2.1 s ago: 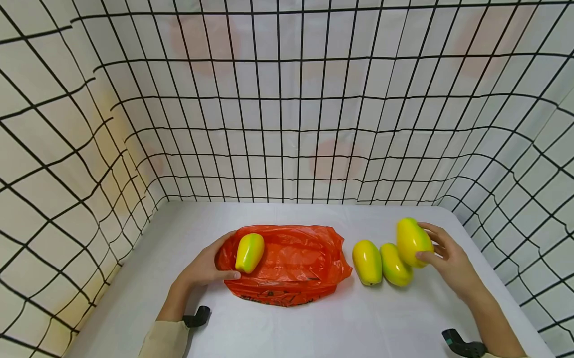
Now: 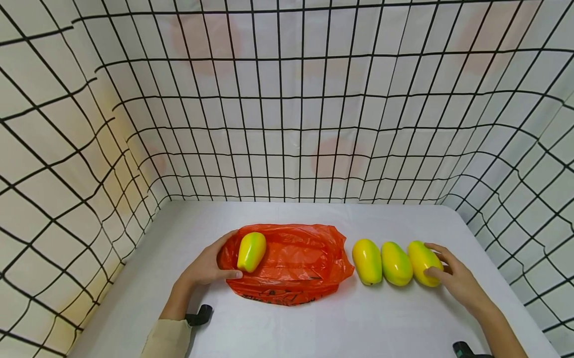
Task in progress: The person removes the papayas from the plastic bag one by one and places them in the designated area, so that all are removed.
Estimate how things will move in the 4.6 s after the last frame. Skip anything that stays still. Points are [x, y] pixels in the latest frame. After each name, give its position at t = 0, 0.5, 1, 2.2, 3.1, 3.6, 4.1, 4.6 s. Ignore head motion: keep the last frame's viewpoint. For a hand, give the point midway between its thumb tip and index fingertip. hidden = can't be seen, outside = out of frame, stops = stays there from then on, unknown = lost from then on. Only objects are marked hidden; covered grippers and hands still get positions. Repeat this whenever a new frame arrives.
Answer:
right hand: [426, 254] [426, 255] [426, 255] [416, 228] [364, 222] [344, 223] [320, 226] [296, 232]

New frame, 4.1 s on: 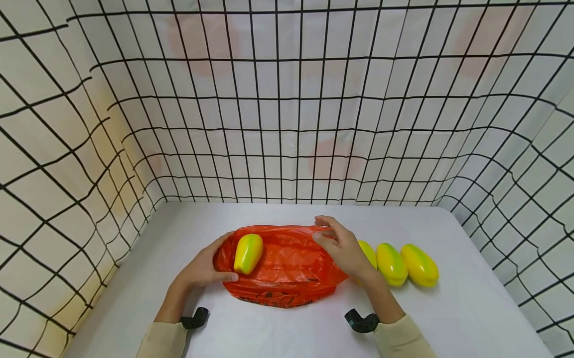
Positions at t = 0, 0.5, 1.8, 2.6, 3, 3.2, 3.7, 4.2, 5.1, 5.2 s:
yellow-green papaya: [248, 254] [248, 254] [248, 254] [248, 253] [249, 253] [249, 254] [259, 251] [270, 250] [292, 248] [295, 248]
right hand: [318, 227] [294, 233] [262, 245] [253, 246] [253, 247] [253, 247] [262, 245] [273, 244] [295, 242] [296, 241]

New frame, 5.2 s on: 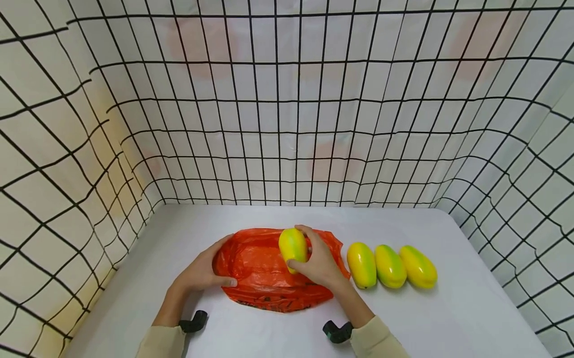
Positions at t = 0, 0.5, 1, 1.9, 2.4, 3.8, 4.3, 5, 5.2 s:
yellow-green papaya: [293, 250] [308, 244] [332, 240] [368, 237] [387, 237] [423, 240] [434, 245] [444, 253] [444, 255]
right hand: [295, 242] [310, 238] [335, 233] [372, 229] [390, 228] [427, 229] [436, 232] [446, 239] [446, 241]

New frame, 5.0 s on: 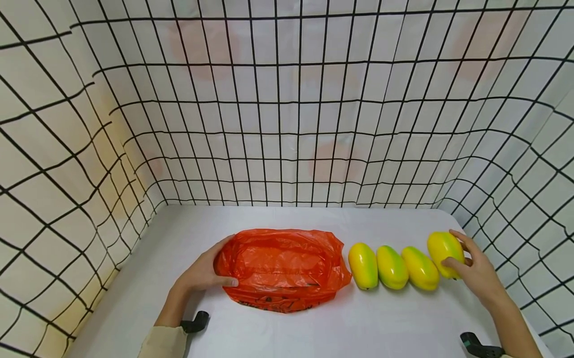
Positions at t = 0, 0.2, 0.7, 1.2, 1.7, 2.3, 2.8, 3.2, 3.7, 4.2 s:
yellow-green papaya: [446, 255] [446, 256] [445, 261] [444, 263] [442, 265] [442, 266] [444, 268] [447, 268] [447, 268] [442, 267]
right hand: [447, 241] [448, 242] [447, 247] [445, 251] [444, 252] [444, 253] [444, 252] [447, 251] [447, 251] [442, 251]

